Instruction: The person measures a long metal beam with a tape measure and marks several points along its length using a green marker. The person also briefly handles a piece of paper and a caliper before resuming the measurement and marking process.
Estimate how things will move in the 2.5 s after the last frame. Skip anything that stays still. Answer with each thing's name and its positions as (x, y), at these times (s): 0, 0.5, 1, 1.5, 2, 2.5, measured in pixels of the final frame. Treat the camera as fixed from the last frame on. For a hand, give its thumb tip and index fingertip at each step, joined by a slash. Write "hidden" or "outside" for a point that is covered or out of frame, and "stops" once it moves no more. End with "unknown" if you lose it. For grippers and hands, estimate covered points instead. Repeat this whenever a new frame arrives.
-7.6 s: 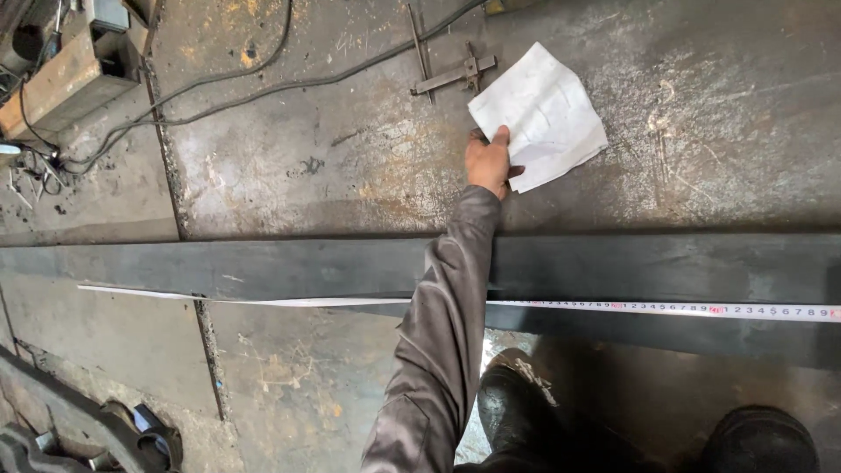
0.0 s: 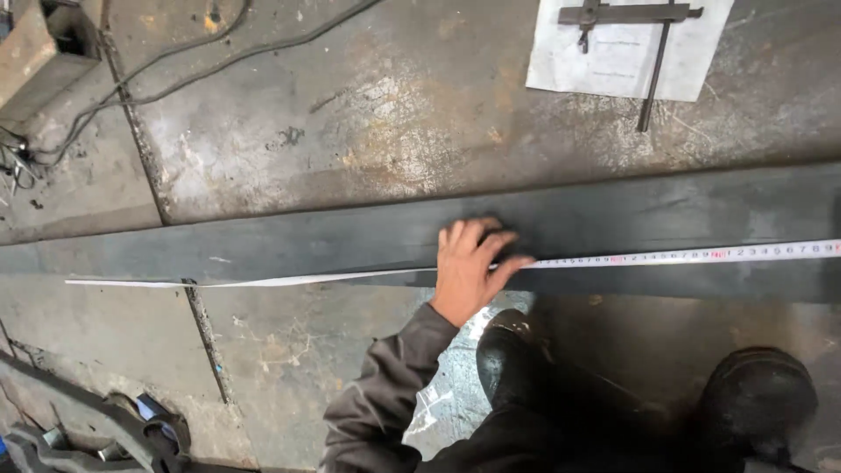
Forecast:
white tape measure: (545, 263) (524, 233) (517, 234) (513, 250) (512, 253) (512, 262)
left hand: (526, 260)/(510, 236) (475, 248)/(470, 238) (469, 246)/(459, 239) (478, 254)/(466, 245) (486, 257)/(464, 247) (481, 264)/(460, 254)

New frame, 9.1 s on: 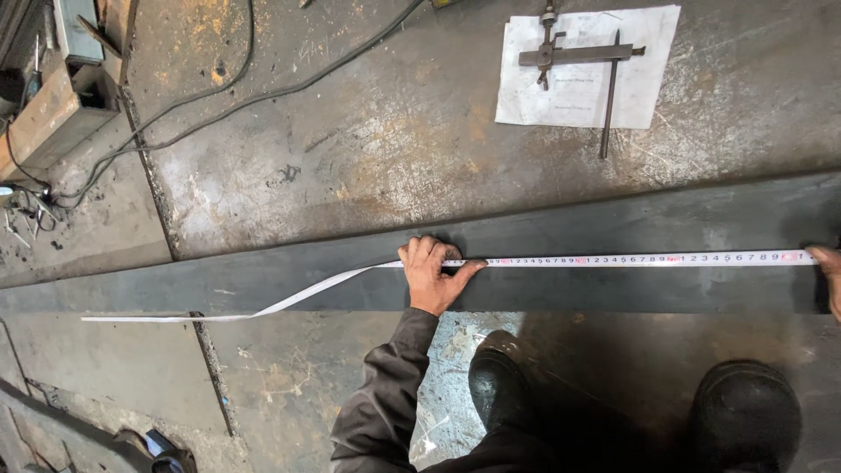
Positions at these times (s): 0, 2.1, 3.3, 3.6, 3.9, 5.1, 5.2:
white tape measure: (505, 263) (511, 258) (508, 258) (506, 257) (505, 255) (512, 250) (527, 251)
left hand: (484, 267)/(456, 258) (490, 262)/(462, 253) (487, 261)/(459, 254) (486, 262)/(459, 254) (485, 262)/(457, 254) (489, 254)/(460, 245) (490, 251)/(463, 241)
right hand: (805, 250)/(788, 260) (810, 271)/(793, 283) unknown

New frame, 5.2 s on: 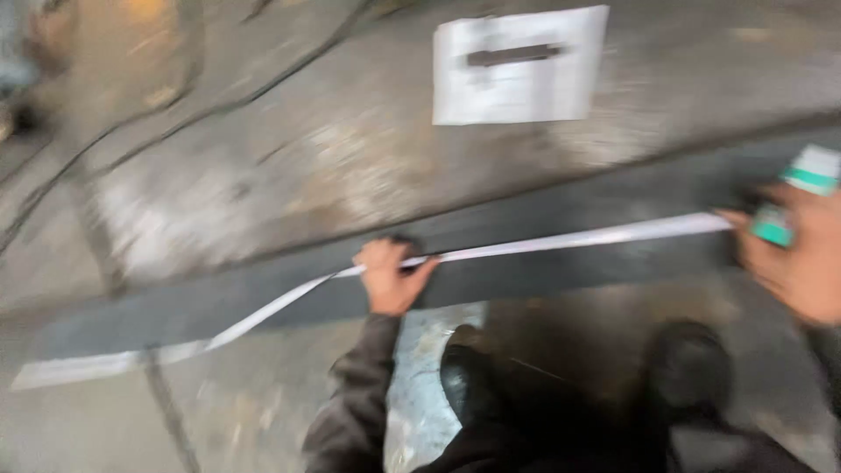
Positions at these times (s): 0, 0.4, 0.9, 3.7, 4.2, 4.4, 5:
white tape measure: (473, 252) (463, 236) (460, 230) (382, 274) (423, 235) (423, 234) (430, 230)
green marker with white tip: hidden (799, 146) (804, 113) outside (716, 139) (654, 153) (499, 188)
left hand: (438, 257)/(411, 252) (433, 241)/(409, 241) (430, 237)/(408, 237) (343, 287)/(333, 279) (378, 250)/(368, 243) stops

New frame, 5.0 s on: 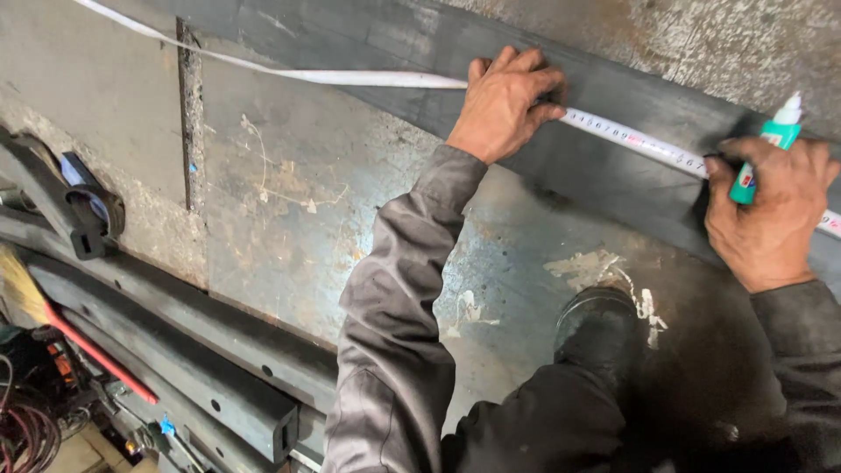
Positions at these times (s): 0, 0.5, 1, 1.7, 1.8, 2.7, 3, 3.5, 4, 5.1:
white tape measure: (635, 139) (632, 145) (551, 114) (549, 120) (549, 120) (561, 121) (557, 125) stops
green marker with white tip: (766, 150) (760, 159) (769, 164) (757, 188) (758, 190) (792, 205) (672, 173) (580, 164) stops
left hand: (560, 118)/(558, 99) (545, 119)/(542, 103) (480, 86)/(466, 72) (479, 97)/(473, 82) (479, 98)/(472, 82) (489, 99)/(482, 78) (488, 101)/(483, 83) (484, 103)/(484, 85) stops
right hand: (723, 184)/(734, 174) (722, 190)/(729, 179) (728, 189)/(740, 175) (711, 189)/(724, 172) (707, 200)/(720, 175) (776, 205)/(773, 198) (641, 171)/(658, 157) (557, 161)/(572, 154) stops

